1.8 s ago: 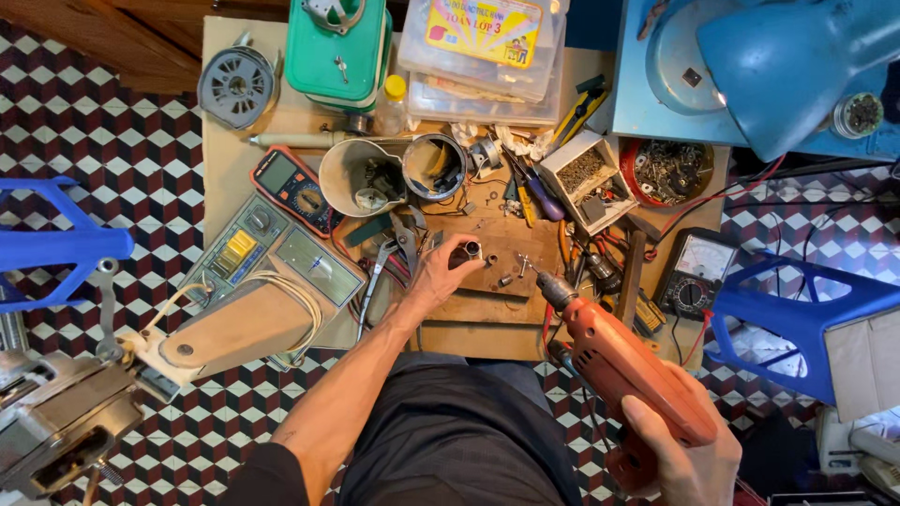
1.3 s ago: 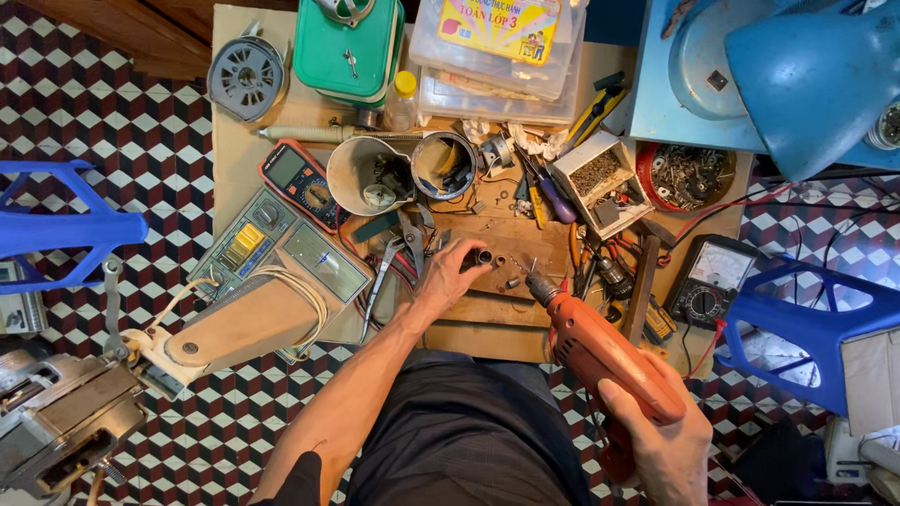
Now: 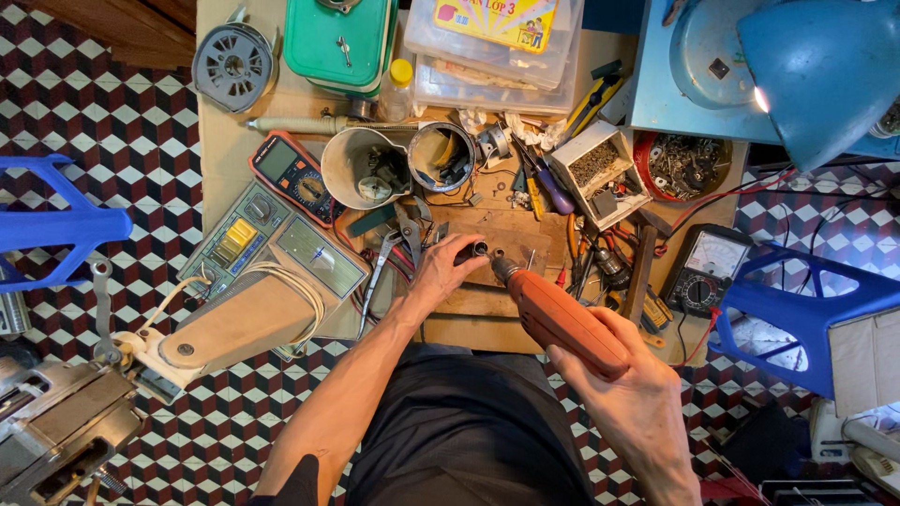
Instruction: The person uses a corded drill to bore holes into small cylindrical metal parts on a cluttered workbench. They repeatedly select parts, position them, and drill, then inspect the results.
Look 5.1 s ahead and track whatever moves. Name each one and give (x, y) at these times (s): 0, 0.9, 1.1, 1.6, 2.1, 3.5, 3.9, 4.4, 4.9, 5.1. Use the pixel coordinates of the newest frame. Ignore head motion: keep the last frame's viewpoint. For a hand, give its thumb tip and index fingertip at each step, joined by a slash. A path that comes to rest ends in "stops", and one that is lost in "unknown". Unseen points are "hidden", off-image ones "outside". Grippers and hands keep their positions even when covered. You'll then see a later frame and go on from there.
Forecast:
orange corded drill: (562, 320) (524, 286) (524, 287) (523, 282) (572, 273) (585, 264) (586, 263) (578, 266) (583, 279) (588, 278)
small dark metal cylinder: (472, 252) (472, 251) (471, 252) (468, 246) (495, 227) (506, 240) (506, 237) (505, 242) (498, 250) (503, 250)
left hand: (485, 261)/(480, 237) (484, 259)/(480, 236) (482, 259)/(479, 235) (481, 257)/(474, 244) (504, 240)/(498, 230) (510, 250)/(509, 230) (509, 252)/(514, 236) (504, 258)/(516, 234) stops
right hand: (553, 352)/(593, 313) (515, 318)/(554, 272) (513, 318)/(554, 273) (508, 307)/(545, 270) (556, 294)/(604, 261) (573, 284)/(611, 255) (573, 282)/(614, 253) (566, 284)/(606, 258) (569, 296)/(608, 270) (575, 299)/(613, 269)

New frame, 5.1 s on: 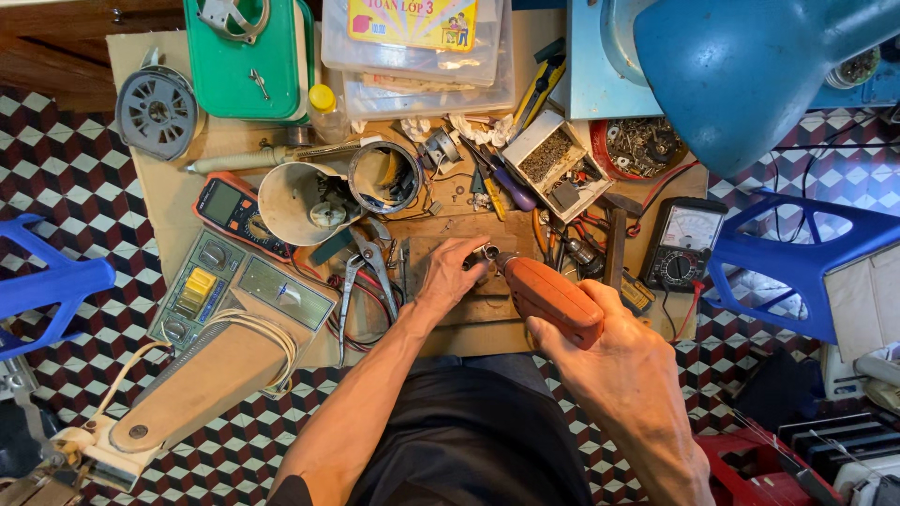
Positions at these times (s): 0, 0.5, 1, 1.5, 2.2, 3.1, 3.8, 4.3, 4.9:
orange corded drill: (551, 297) (552, 299) (550, 302) (543, 310) (570, 268) (594, 230) stops
small dark metal cylinder: (481, 256) (481, 258) (479, 260) (479, 259) (476, 236) (469, 203) stops
left hand: (483, 265)/(485, 237) (483, 267)/(487, 240) (481, 269)/(486, 240) (483, 266)/(486, 237) (483, 243)/(480, 211) (473, 209)/(474, 175) stops
right hand: (537, 325)/(579, 281) (538, 323)/(585, 286) (537, 325)/(580, 290) (525, 337)/(576, 296) (562, 292)/(612, 270) (584, 247)/(618, 223) (582, 258)/(609, 231) (578, 262)/(608, 238) (574, 255)/(612, 231)

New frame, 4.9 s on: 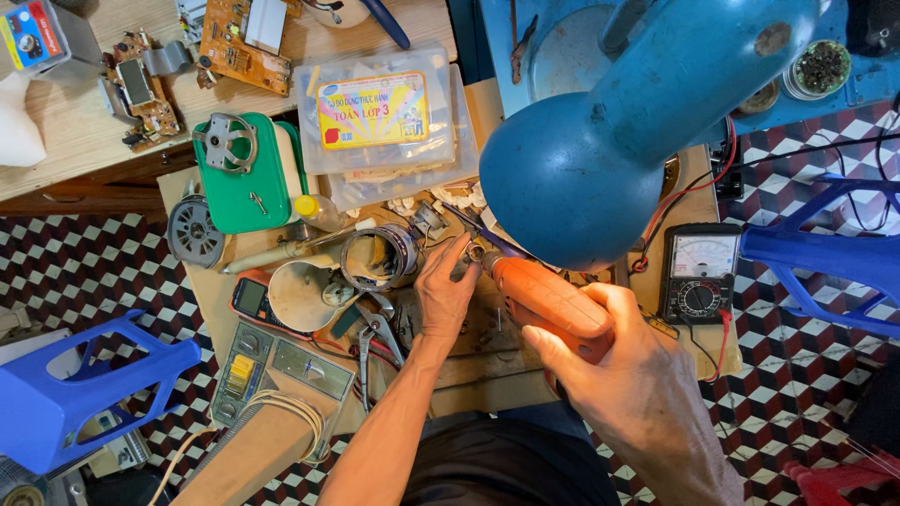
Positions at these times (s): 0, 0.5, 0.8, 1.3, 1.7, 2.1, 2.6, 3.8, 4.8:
orange corded drill: (548, 301) (544, 301) (544, 306) (542, 309) (539, 310) stops

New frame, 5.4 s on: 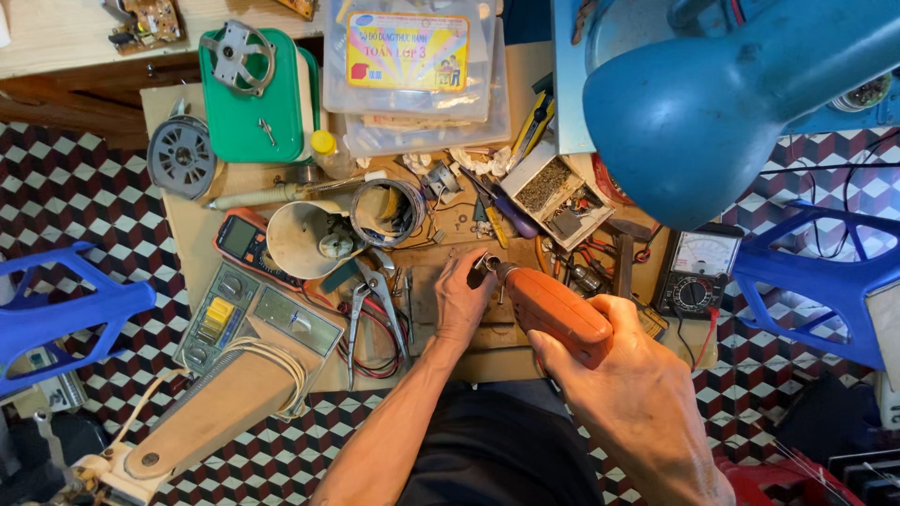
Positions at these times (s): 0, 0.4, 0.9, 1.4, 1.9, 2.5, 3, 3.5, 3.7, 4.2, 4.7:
orange corded drill: (554, 311) (532, 342) (528, 347) (534, 346) (557, 360) (569, 363) (590, 382) (605, 393) (621, 395) (615, 391) (594, 367)
small dark metal cylinder: (484, 270) (487, 287) (496, 289) (500, 293) (510, 301) (514, 303) (505, 303) (481, 295) (480, 293) (483, 284) (486, 280)
left hand: (494, 272)/(481, 250) (495, 291)/(484, 266) (494, 297)/(489, 271) (498, 299)/(490, 278) (505, 305)/(496, 281) (509, 307)/(500, 281) (509, 310)/(494, 282) (498, 295)/(488, 273) (500, 294)/(476, 283) (503, 290)/(487, 267) (495, 286)/(489, 265)
right hand: (534, 334)/(590, 299) (513, 370)/(570, 329) (506, 372)/(547, 333) (517, 378)/(556, 331) (545, 394)/(564, 345) (557, 396)/(573, 353) (586, 411)/(602, 362) (604, 434)/(616, 383) (619, 422)/(637, 383) (615, 425)/(639, 383) (584, 397)/(612, 343)

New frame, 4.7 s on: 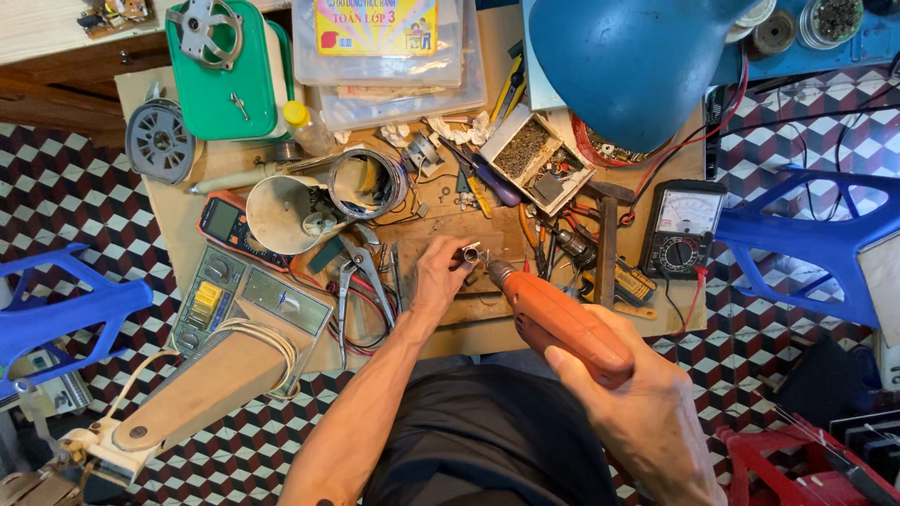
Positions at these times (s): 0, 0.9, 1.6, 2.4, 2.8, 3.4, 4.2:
orange corded drill: (562, 323) (538, 296) (524, 290) (567, 290) (570, 288) (539, 280) (516, 278)
right hand: (552, 352)/(581, 300) (524, 321)/(549, 274) (509, 310)/(528, 268) (552, 309)/(573, 269) (563, 314)/(580, 274) (525, 299)/(543, 261) (503, 301)/(527, 264)

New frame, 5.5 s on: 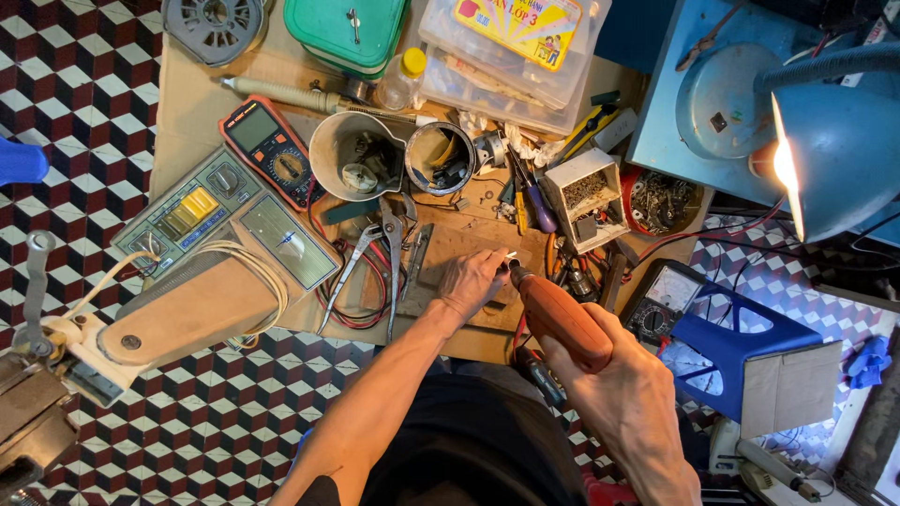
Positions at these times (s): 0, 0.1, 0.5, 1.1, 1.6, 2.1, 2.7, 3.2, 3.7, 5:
orange corded drill: (562, 319) (564, 314) (599, 296) (620, 300) (624, 298) (617, 290) (612, 290) (612, 294) (641, 324) (622, 343)
small dark metal cylinder: (508, 264) (509, 263) (506, 261) (493, 267) (494, 262) (492, 262) (491, 264) (493, 262) (497, 254) (489, 251)
left hand: (504, 274)/(506, 249) (503, 273)/(505, 250) (501, 272)/(501, 252) (487, 273)/(500, 256) (487, 268)/(501, 251) (487, 270)/(498, 252) (486, 269)/(498, 253) (487, 269)/(499, 252) (491, 267)/(504, 246) (486, 264)/(488, 239)
right hand: (547, 343)/(586, 304) (549, 339)/(585, 301) (595, 310)/(611, 289) (622, 318)/(624, 288) (623, 316)/(620, 298) (620, 304)/(615, 282) (614, 307)/(611, 287) (612, 308)/(609, 289) (641, 344)/(653, 311) (629, 363)/(629, 337)

